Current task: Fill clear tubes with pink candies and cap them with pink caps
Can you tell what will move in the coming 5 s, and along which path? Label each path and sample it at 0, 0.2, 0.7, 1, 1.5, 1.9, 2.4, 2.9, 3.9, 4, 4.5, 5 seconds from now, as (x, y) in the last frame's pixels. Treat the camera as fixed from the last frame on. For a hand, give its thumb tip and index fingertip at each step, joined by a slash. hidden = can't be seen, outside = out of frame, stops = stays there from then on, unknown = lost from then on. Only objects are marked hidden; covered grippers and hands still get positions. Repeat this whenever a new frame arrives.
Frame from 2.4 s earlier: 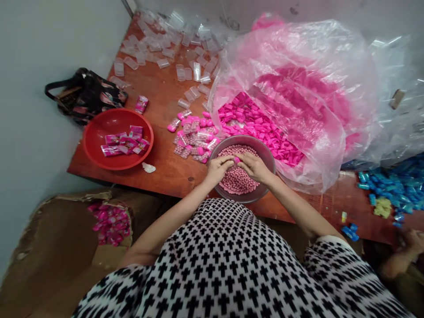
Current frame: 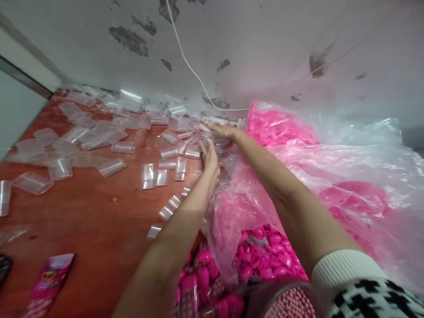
clear tube of pink candies: hidden hidden (276, 307) (276, 307) (276, 307) (276, 307) (276, 307) (276, 307) outside outside hidden hidden
pink cap: hidden hidden (271, 315) (271, 315) (271, 315) (271, 315) (271, 315) (271, 315) outside outside hidden hidden
bunch of empty clear tubes: (211, 138) (209, 142) (330, 315) outside outside outside stops
right hand: (205, 125)/(213, 127) (201, 129)/(203, 135) (266, 246)/(247, 207) outside outside outside outside outside outside outside (348, 291)/(332, 276) (330, 264)/(320, 254)

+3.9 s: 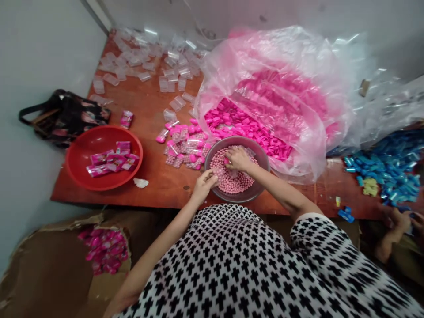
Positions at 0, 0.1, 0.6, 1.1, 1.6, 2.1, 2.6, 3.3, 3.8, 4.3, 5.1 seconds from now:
pink cap: (227, 163) (221, 154) hidden hidden hidden hidden hidden hidden hidden hidden hidden
clear plastic tube: (213, 177) (213, 177) (219, 174) (228, 167) (244, 160) (245, 158) (238, 163) (233, 169) (232, 163) (190, 141) hidden
pink cap: hidden hidden hidden (268, 136) (271, 142) (255, 150) (244, 156) (238, 168) (234, 157) (192, 134) hidden
clear plastic tube: hidden hidden hidden hidden hidden hidden hidden hidden hidden (249, 157) (235, 165)
left hand: (219, 176)/(218, 170) (219, 176)/(218, 171) (226, 173)/(224, 169) (234, 166)/(232, 163) (253, 159)/(250, 156) (248, 156)/(247, 153) (242, 163)/(245, 161) (235, 170)/(237, 168) (235, 162)/(233, 161) (196, 141)/(191, 133) (216, 167)/(216, 162)
right hand: (227, 163)/(228, 158) (221, 157)/(221, 150) (264, 137)/(260, 135) (267, 140)/(266, 140) (271, 147)/(268, 141) (256, 159)/(255, 156) (246, 165)/(245, 162) (240, 173)/(231, 162) (230, 171)/(232, 150) (248, 157)/(247, 152) (233, 164)/(232, 165)

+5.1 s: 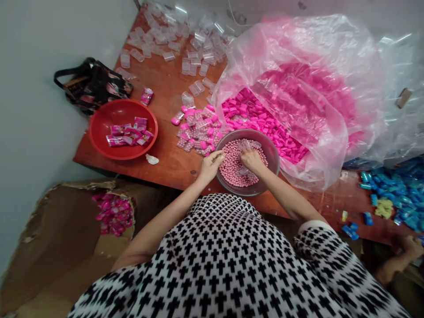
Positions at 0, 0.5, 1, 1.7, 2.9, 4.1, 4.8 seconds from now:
clear plastic tube: (242, 159) (230, 161) (233, 163) (221, 161) (232, 162) (244, 158) (244, 159)
left hand: (224, 157)/(225, 152) (220, 163)/(222, 153) (233, 164)/(235, 161) (218, 162)/(221, 154) (232, 163)/(232, 157) (248, 162)/(249, 156) (247, 160)/(249, 155)
right hand: (241, 157)/(240, 159) (230, 163)/(228, 160) (233, 164)/(231, 156) (230, 164)/(228, 163) (235, 163)/(231, 160) (256, 157)/(258, 153) (252, 161)/(255, 153)

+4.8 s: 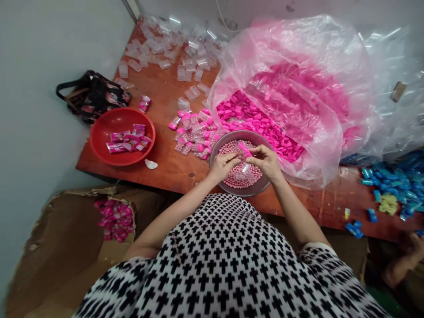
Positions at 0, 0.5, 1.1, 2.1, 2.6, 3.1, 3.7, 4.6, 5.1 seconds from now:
clear plastic tube: (237, 159) (235, 158) (236, 163) (212, 149) hidden hidden hidden hidden hidden
pink cap: (244, 150) (238, 151) (243, 163) (217, 143) hidden hidden hidden hidden hidden
clear plastic tube: hidden hidden hidden hidden (243, 148) (239, 160) (225, 164) (211, 164) (224, 161)
left hand: (240, 160)/(243, 155) (238, 158)/(241, 155) (239, 165)/(240, 167) (216, 147)/(215, 146) (221, 160)/(223, 155) (220, 162)/(222, 157) (223, 165)/(225, 159) (211, 165)/(213, 160) (226, 161)/(228, 157)
right hand: (245, 161)/(248, 153) (239, 161)/(244, 156) (240, 168)/(232, 153) (218, 166)/(223, 141) (243, 149)/(244, 144) (241, 163)/(239, 165) (228, 163)/(231, 162) (225, 165)/(224, 166) (228, 165)/(227, 157)

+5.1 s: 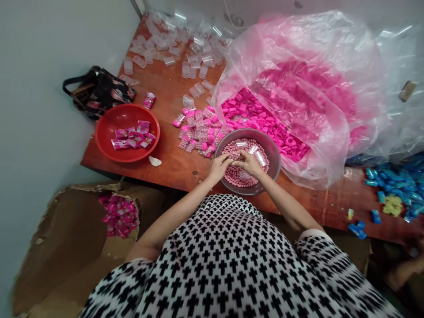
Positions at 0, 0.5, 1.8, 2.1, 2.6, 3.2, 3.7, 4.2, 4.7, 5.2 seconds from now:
clear plastic tube: (229, 159) (229, 158) (227, 152) (231, 159) (225, 153) (219, 172) (195, 122) hidden hidden hidden
pink cap: hidden hidden (233, 147) (237, 156) (237, 150) (224, 169) (196, 112) hidden hidden hidden
clear plastic tube: hidden hidden hidden hidden hidden hidden (242, 145) (239, 157) (225, 158) (237, 156)
left hand: (231, 160)/(233, 156) (230, 160)/(232, 156) (228, 152)/(231, 148) (232, 157)/(235, 155) (227, 153)/(228, 149) (220, 170)/(224, 167) (204, 124)/(201, 117) (208, 160)/(211, 158) (217, 159)/(218, 153) (234, 157)/(237, 152)
right hand: (233, 163)/(233, 156) (237, 163)/(236, 161) (233, 151)/(230, 147) (237, 160)/(235, 158) (245, 151)/(241, 149) (223, 167)/(221, 169) (243, 143)/(245, 140) (238, 154)/(234, 150) (230, 159)/(226, 156) (240, 160)/(235, 151)

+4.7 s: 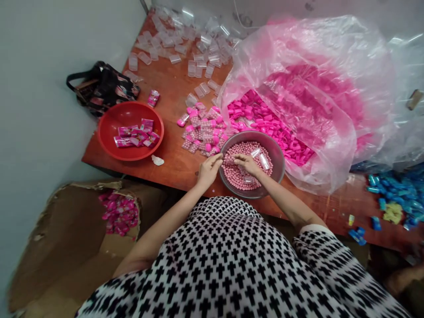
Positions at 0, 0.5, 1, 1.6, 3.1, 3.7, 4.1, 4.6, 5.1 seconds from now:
clear plastic tube: (230, 160) (242, 158) (238, 157) (223, 151) (240, 157) (236, 155) (239, 160) (234, 154) (236, 163)
pink cap: hidden hidden hidden (254, 103) (255, 153) (241, 152) (244, 159) (247, 154) (241, 160)
left hand: (222, 161)/(223, 155) (239, 160)/(242, 155) (238, 159)/(242, 158) (226, 151)/(229, 150) (244, 156)/(246, 153) (238, 156)/(242, 152) (242, 161)/(246, 158) (238, 155)/(239, 150) (236, 159)/(241, 156)
right hand: (234, 161)/(231, 158) (246, 163)/(241, 154) (242, 164)/(241, 162) (255, 106)/(254, 106) (249, 155)/(255, 155) (242, 156)/(238, 150) (243, 164)/(242, 160) (258, 157)/(255, 154) (241, 156)/(235, 158)

